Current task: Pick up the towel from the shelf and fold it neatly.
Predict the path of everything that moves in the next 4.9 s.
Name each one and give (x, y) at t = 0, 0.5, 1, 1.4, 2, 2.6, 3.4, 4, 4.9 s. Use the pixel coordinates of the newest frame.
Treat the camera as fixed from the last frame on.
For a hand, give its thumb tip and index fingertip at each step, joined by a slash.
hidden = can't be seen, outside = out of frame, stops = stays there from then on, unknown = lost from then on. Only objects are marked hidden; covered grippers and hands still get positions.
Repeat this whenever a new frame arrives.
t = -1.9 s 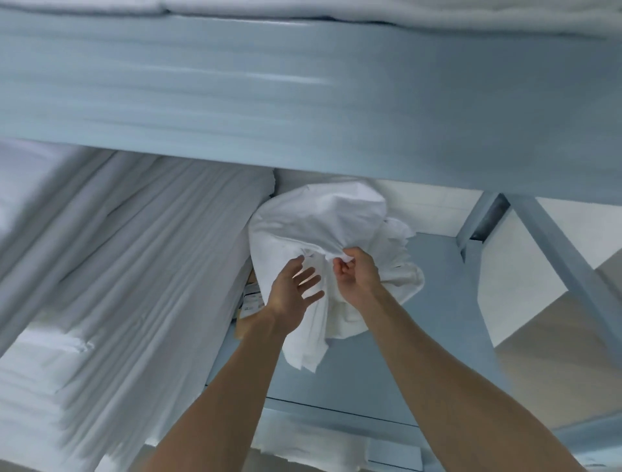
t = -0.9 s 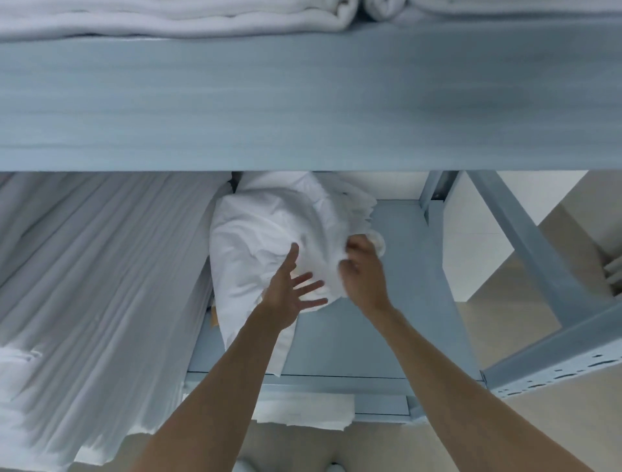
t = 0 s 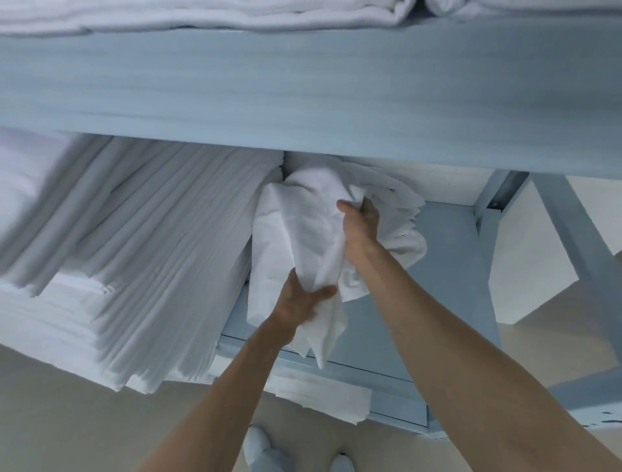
white towel: (303, 248) (320, 261) (330, 271) (316, 293) (410, 456) outside hidden hidden outside
left hand: (338, 284)/(322, 268) (326, 266)/(348, 262) (365, 292)/(359, 279) (368, 322)/(353, 292) outside/(416, 443) outside unknown
right hand: (337, 204)/(343, 196) (384, 313)/(369, 305) (372, 275)/(367, 285) (345, 287)/(343, 277) outside/(446, 415) outside unknown

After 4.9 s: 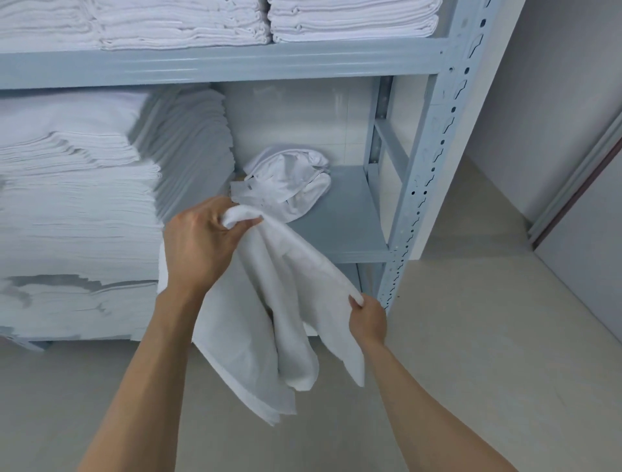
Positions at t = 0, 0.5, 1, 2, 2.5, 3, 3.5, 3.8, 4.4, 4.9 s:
white towel: (267, 302) (303, 380) (319, 362) (312, 358) (316, 397) (316, 375) (326, 359) (324, 376) (317, 370) (296, 361)
left hand: (258, 216)/(224, 230) (280, 298)/(273, 319) (313, 300)/(301, 324) (236, 288)/(228, 316) (304, 298)/(288, 319) (316, 305)/(301, 329) (334, 294)/(315, 307) (325, 342)/(324, 307) (293, 317)/(314, 303) (259, 321)/(283, 306)
right hand: (355, 297)/(351, 310) (304, 306)/(326, 318) (320, 306)/(324, 313) (396, 285)/(408, 298) (331, 314)/(343, 327) (337, 316)/(329, 325) (348, 299)/(336, 297) (347, 307)/(334, 304) (357, 312)/(369, 314) (361, 316)/(362, 313)

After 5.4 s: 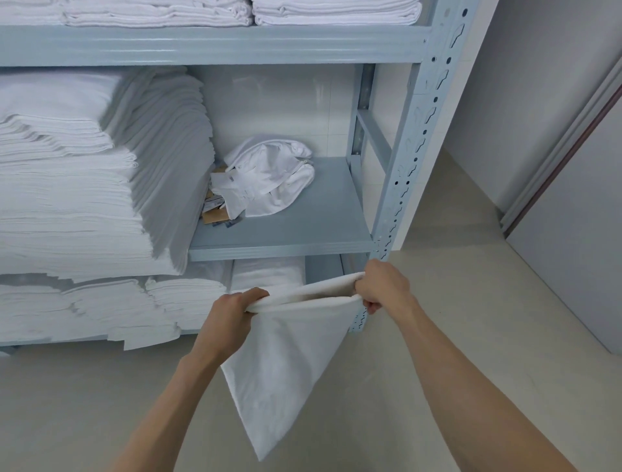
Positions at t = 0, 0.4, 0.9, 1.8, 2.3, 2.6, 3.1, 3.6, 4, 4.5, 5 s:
white towel: (287, 350) (286, 351) (264, 335) (289, 279) (277, 279) (261, 274) (231, 316) (261, 321) (280, 334) (272, 335) (282, 328)
left hand: (240, 315)/(265, 301) (245, 310)/(268, 303) (249, 274)/(237, 257) (260, 286)/(260, 281) (263, 253)/(259, 272) (249, 233)/(257, 237) (171, 218)/(178, 228) (172, 262)/(198, 263) (223, 284)/(224, 292) (229, 262)/(217, 268) (243, 311)/(237, 281)
right hand: (369, 288)/(365, 294) (369, 297)/(363, 291) (287, 278)/(283, 287) (300, 184)/(304, 199) (343, 260)/(377, 260) (321, 315)/(297, 326) (325, 266)/(316, 284) (322, 261)/(314, 268) (342, 251)/(345, 265) (341, 304)/(343, 272) (340, 303)/(338, 282)

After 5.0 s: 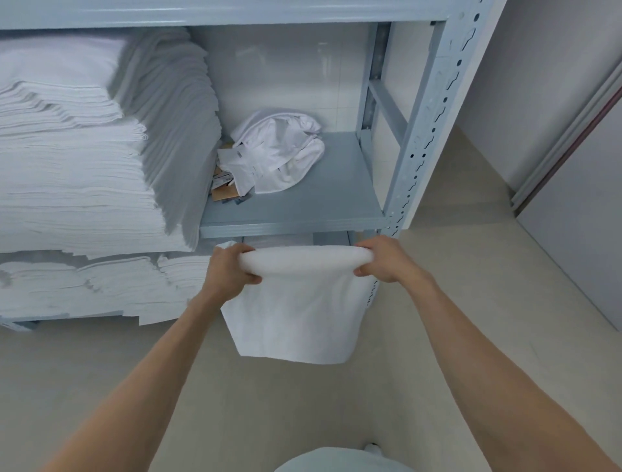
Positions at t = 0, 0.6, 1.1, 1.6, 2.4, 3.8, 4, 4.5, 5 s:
white towel: (299, 300) (297, 303) (306, 303) (332, 128) (333, 186) (339, 189) (339, 190) (336, 177) (336, 177)
left hand: (260, 283)/(253, 254) (243, 269)/(227, 261) (267, 261)/(258, 252) (281, 100)/(287, 90) (303, 205)/(292, 200) (323, 194)/(320, 183) (320, 197)/(315, 185) (284, 190)/(277, 181) (229, 158)/(230, 160)
right hand: (357, 276)/(354, 255) (337, 251)/(350, 242) (361, 259)/(369, 255) (397, 101)/(395, 86) (369, 208)/(375, 199) (357, 189)/(366, 180) (356, 194)/(364, 184) (333, 183)/(341, 176) (274, 163)/(274, 156)

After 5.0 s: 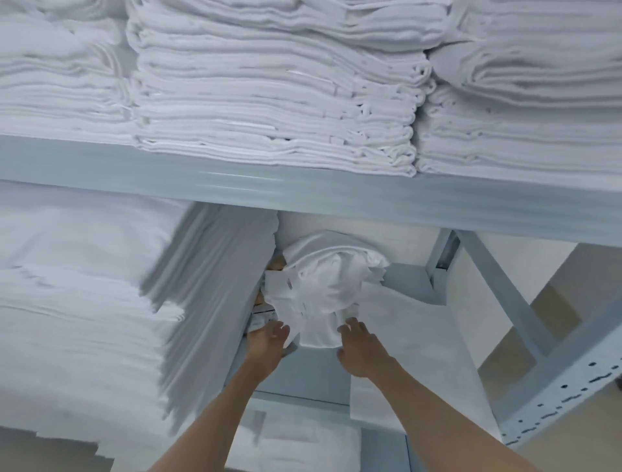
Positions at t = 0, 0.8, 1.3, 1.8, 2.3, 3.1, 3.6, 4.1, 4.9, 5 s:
white towel: (330, 272) (332, 268) (341, 270) (333, 265) (348, 276) (371, 338) (454, 332) outside outside outside
left hand: (285, 329)/(285, 327) (296, 298)/(297, 291) (308, 285)/(312, 273) (302, 276)/(301, 271) (329, 276)/(322, 284) (352, 379)/(336, 383) (386, 344)/(390, 293) outside/(511, 446) outside outside
right hand: (345, 347)/(344, 330) (317, 282)/(316, 274) (327, 262)/(323, 258) (345, 256)/(341, 249) (372, 320)/(364, 310) (404, 330)/(403, 327) (551, 328)/(582, 331) outside outside unknown

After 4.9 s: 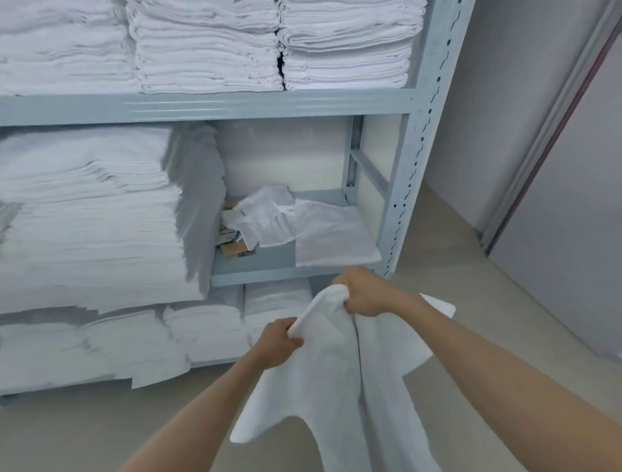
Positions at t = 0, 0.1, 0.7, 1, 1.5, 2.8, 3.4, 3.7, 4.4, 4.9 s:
white towel: (345, 375) (350, 379) (336, 330) (314, 315) (274, 335) (323, 339) (349, 371) (356, 364) (330, 359) (347, 348)
left hand: (299, 342)/(303, 334) (297, 344)/(302, 339) (254, 255)/(251, 270) (262, 230)/(252, 246) (187, 243)/(159, 270) (340, 236)/(323, 262) (336, 319)/(334, 286) (347, 307)/(351, 290) (307, 297)/(310, 292) (327, 283)/(324, 282)
right hand: (354, 303)/(349, 304) (360, 307)/(355, 306) (376, 258)/(403, 263) (398, 274)/(419, 280) (357, 257)/(380, 276) (337, 262)/(329, 277) (347, 285)/(336, 301) (383, 270)/(389, 284) (416, 280)/(418, 276) (347, 302)/(339, 259)

